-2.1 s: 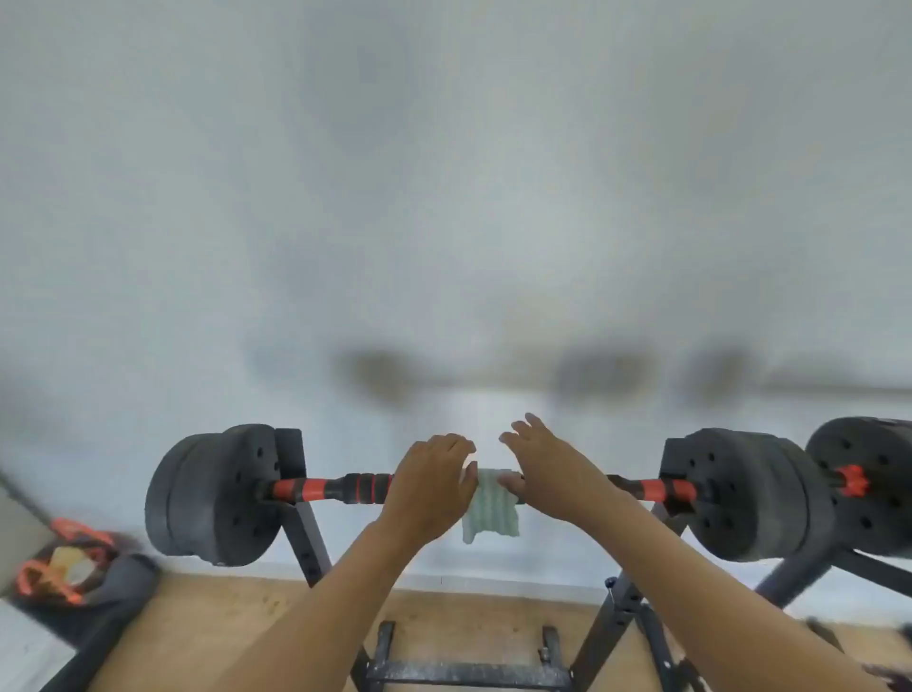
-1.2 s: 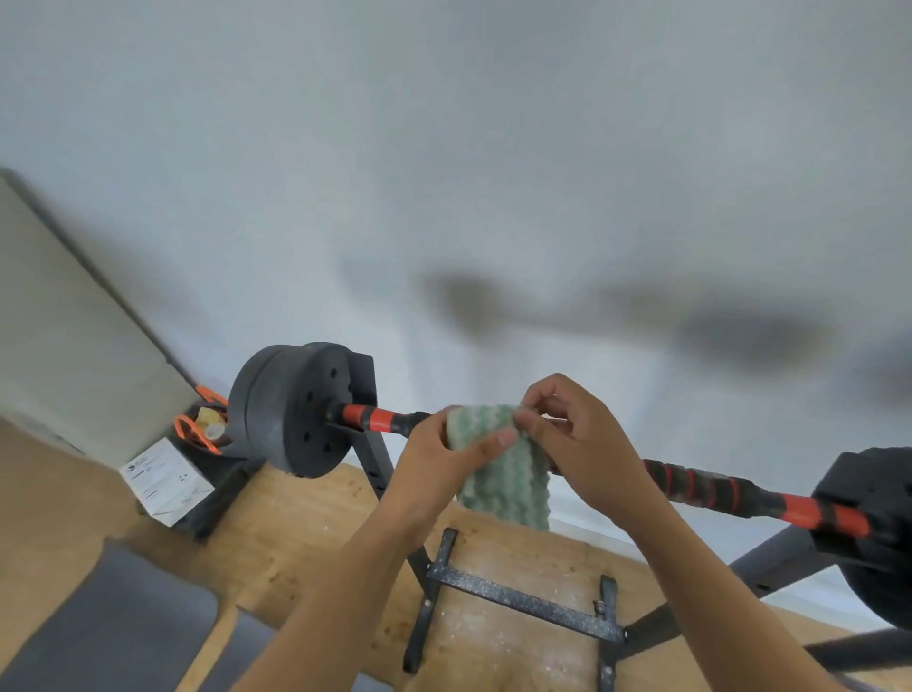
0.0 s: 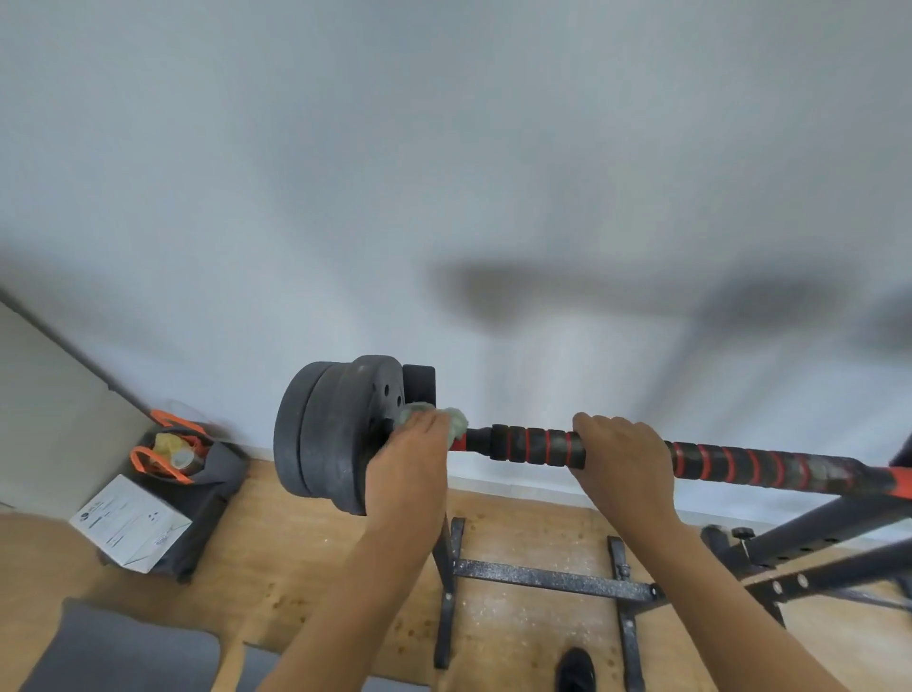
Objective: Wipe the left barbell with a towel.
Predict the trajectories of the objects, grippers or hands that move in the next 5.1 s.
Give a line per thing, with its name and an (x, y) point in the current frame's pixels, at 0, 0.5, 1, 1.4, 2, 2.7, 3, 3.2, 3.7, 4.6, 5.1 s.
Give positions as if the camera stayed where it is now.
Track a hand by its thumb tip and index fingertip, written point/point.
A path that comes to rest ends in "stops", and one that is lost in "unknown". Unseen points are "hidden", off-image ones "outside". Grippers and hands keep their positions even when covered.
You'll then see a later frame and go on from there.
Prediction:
light green towel: (433, 421) (435, 416) (424, 416) (430, 414) (473, 414) (453, 416) (421, 403) (423, 414) (425, 408) (501, 421) (519, 537)
black and red barbell with gray plates: (653, 457) (654, 450) (648, 448) (635, 446) (631, 445) (627, 445) (630, 445) (639, 444) (628, 444) (660, 446) (655, 447)
left hand: (426, 453)/(447, 421) (420, 467)/(457, 424) (439, 475)/(431, 454) (432, 492)/(422, 432) (476, 479)/(472, 435) (472, 511)/(463, 437) (429, 432)/(423, 389) (448, 457)/(425, 420) (437, 450)/(419, 422) (468, 480)/(493, 407) (492, 509)/(502, 495)
right hand: (580, 462)/(589, 456) (568, 467)/(579, 457) (554, 445)/(566, 439) (551, 475)/(569, 464) (552, 458)/(554, 451) (547, 450)/(552, 442) (546, 473)/(555, 465) (540, 457)/(553, 434) (540, 467)/(558, 459) (549, 446)/(558, 440) (541, 471)/(537, 420)

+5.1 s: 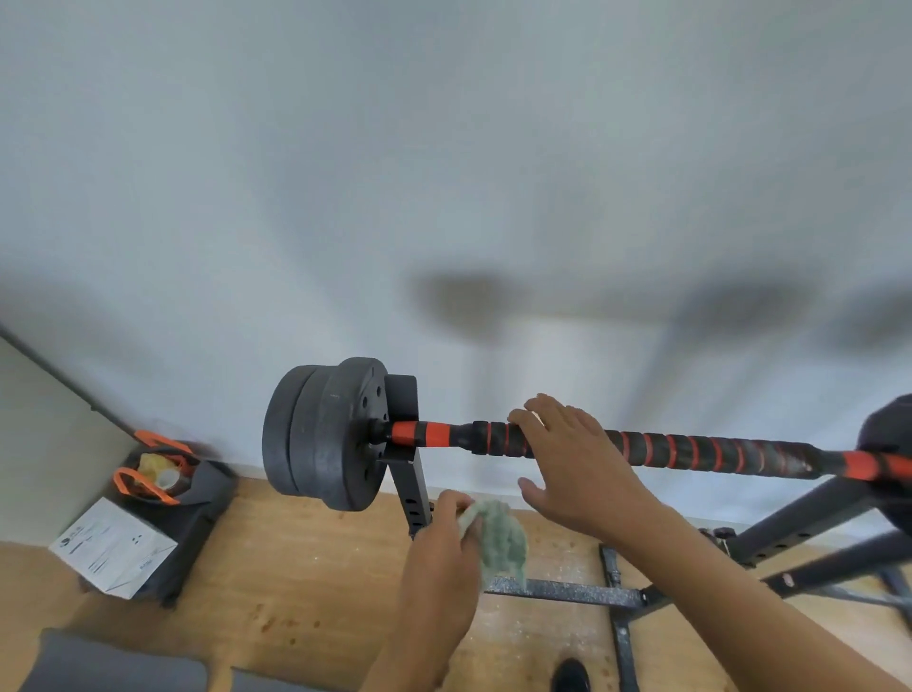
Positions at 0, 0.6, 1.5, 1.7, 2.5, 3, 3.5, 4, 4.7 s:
light green towel: (499, 539) (522, 580) (499, 451) (512, 465) (500, 438) (491, 427) (486, 417) (492, 439) (495, 432)
black and red barbell with gray plates: (627, 448) (616, 452) (611, 447) (610, 447) (616, 458) stops
left hand: (473, 513)/(482, 500) (491, 542)/(505, 536) (478, 440)/(459, 431) (487, 457)/(464, 435) (488, 475)/(466, 449) (489, 473)/(467, 446) (475, 446)/(464, 447) (486, 463)/(464, 452) (463, 445)/(463, 450)
right hand: (520, 475)/(516, 425) (483, 545)/(491, 549) (530, 464)/(495, 439) (514, 467)/(508, 468) (493, 433)/(516, 435) (491, 428)/(505, 430) (491, 421)/(497, 424) (497, 439)/(506, 438) (502, 437)/(511, 435)

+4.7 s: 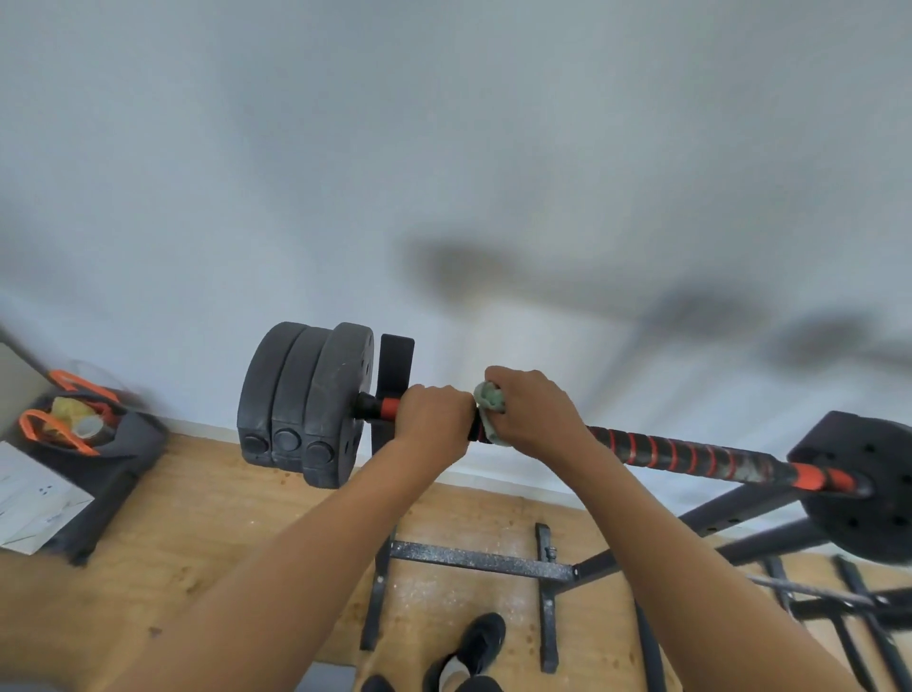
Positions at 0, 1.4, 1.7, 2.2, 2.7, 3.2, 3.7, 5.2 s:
light green towel: (490, 402) (512, 423) (515, 424) (497, 396) (491, 389) (493, 418) (499, 405) (504, 409)
left hand: (451, 413)/(452, 418) (474, 426)/(459, 410) (478, 432)/(461, 410) (463, 425)/(450, 421) (450, 413)/(453, 427) (447, 419)/(449, 414) (467, 416)/(457, 420) (465, 432)/(455, 424)
right hand: (495, 409)/(507, 406) (514, 399)/(506, 407) (507, 420)/(516, 414) (502, 398)/(489, 409) (491, 389)/(485, 389) (502, 429)/(499, 425) (491, 405)/(501, 411) (494, 406)/(501, 411)

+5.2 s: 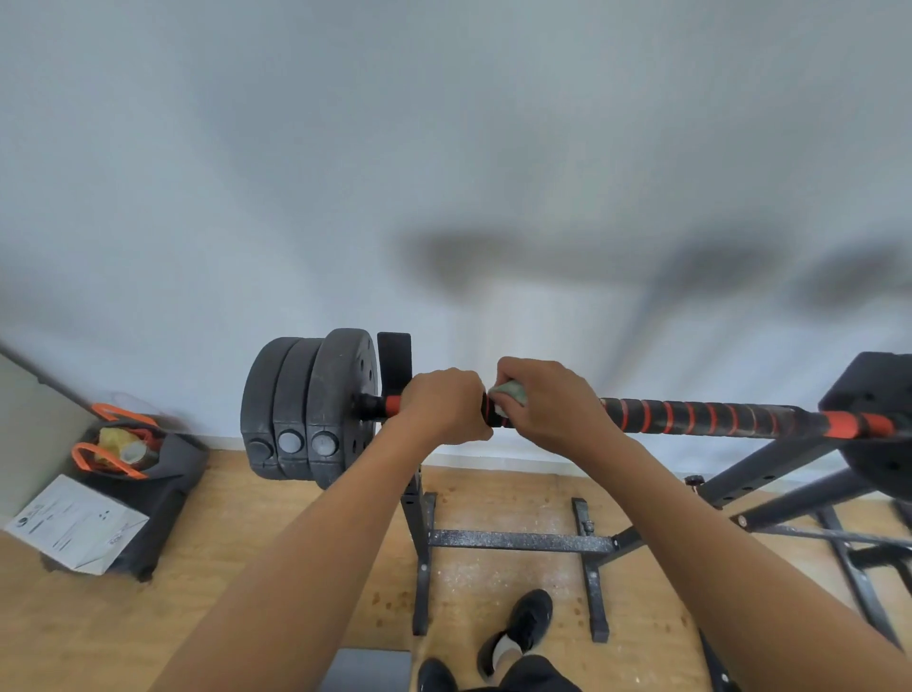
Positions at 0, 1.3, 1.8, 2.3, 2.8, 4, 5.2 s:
light green towel: (509, 394) (518, 391) (503, 375) (509, 390) (515, 397) (532, 377) (539, 389)
left hand: (475, 421)/(464, 414) (485, 430)/(475, 387) (464, 411)/(476, 413) (466, 411)/(464, 417) (457, 411)/(461, 415) (488, 421)/(481, 391) (496, 429)/(485, 413)
right hand: (498, 392)/(506, 396) (511, 394)/(516, 401) (509, 379)/(507, 388) (503, 391)/(510, 394) (504, 395)/(511, 400) (518, 384)/(525, 388) (531, 382)/(543, 385)

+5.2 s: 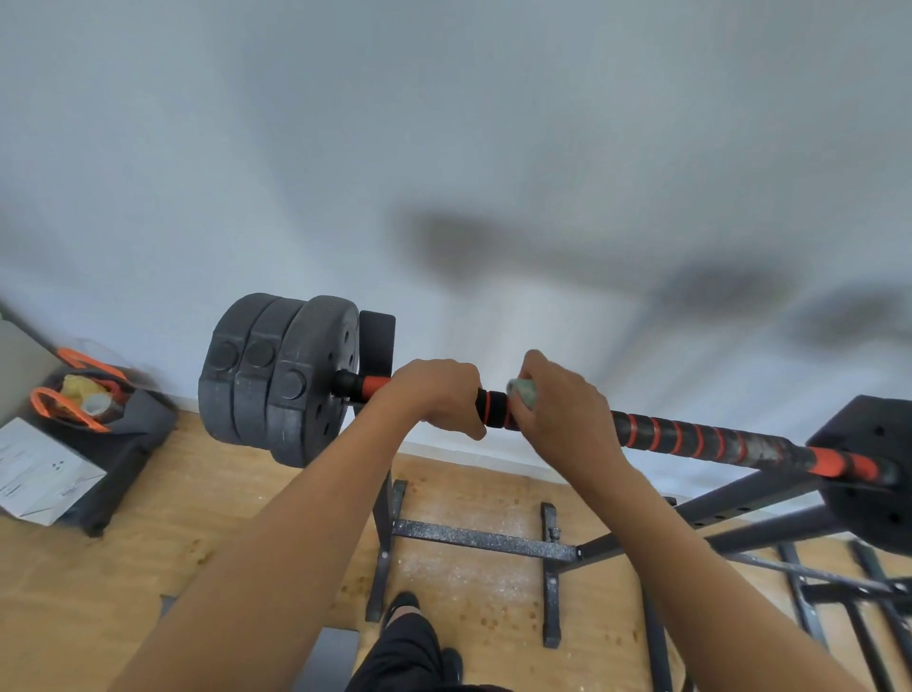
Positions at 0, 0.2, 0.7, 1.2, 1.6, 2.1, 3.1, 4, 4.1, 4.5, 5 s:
light green towel: (523, 391) (519, 381) (497, 375) (521, 410) (507, 384) (510, 378) (520, 395) (540, 426) (543, 420) (529, 389) (520, 467)
left hand: (473, 427)/(464, 409) (468, 427)/(459, 416) (467, 418)/(458, 411) (477, 432)/(467, 398) (466, 425)/(459, 413) (467, 417)/(461, 412) (470, 422)/(468, 387) (475, 430)/(473, 413) (476, 422)/(470, 408) (479, 405)/(467, 405) (475, 422)/(468, 409)
right hand: (516, 382)/(528, 387) (510, 379)/(520, 380) (501, 369)/(507, 377) (508, 415)/(522, 418) (499, 382)/(507, 393) (508, 378)/(516, 386) (519, 396)/(526, 405) (528, 423)/(542, 428) (529, 416)/(543, 420) (533, 389)/(538, 395) (523, 454)/(527, 458)

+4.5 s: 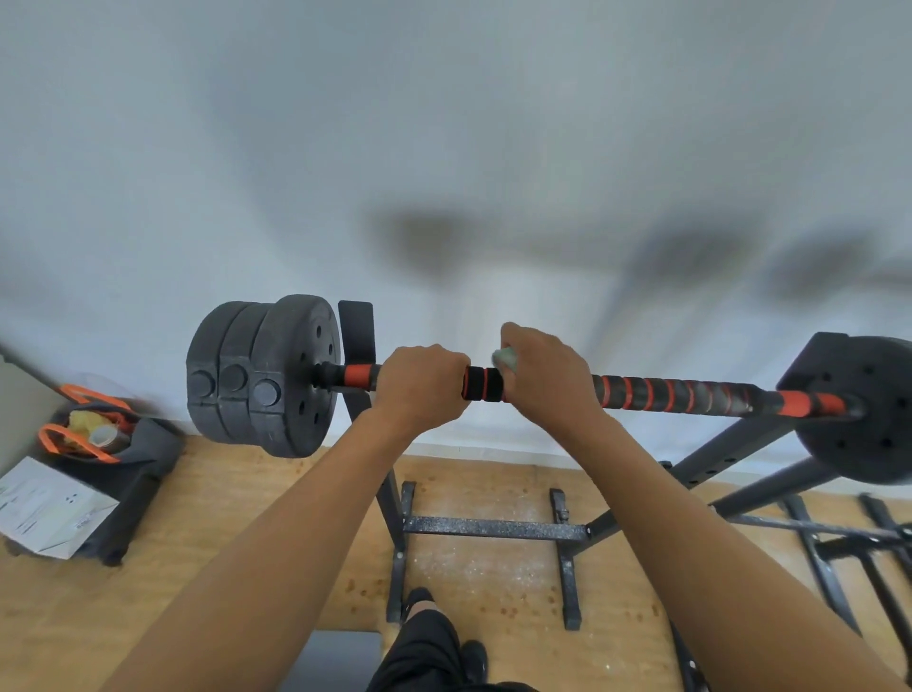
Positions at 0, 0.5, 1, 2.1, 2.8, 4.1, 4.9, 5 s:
light green towel: (504, 358) (503, 432) (508, 377) (506, 368) (493, 367) (517, 379) (524, 407) (538, 400)
left hand: (462, 381)/(449, 382) (459, 397)/(452, 386) (457, 394)/(451, 385) (451, 381)/(452, 382) (463, 397)/(455, 393) (461, 393)/(458, 384) (479, 398)/(465, 367) (482, 400)/(470, 374)
right hand: (508, 358)/(512, 362) (505, 419)/(509, 423) (504, 369)/(516, 375) (507, 368)/(510, 370) (504, 367)/(502, 362) (519, 386)/(509, 382) (526, 412)/(512, 396) (520, 401)/(523, 393)

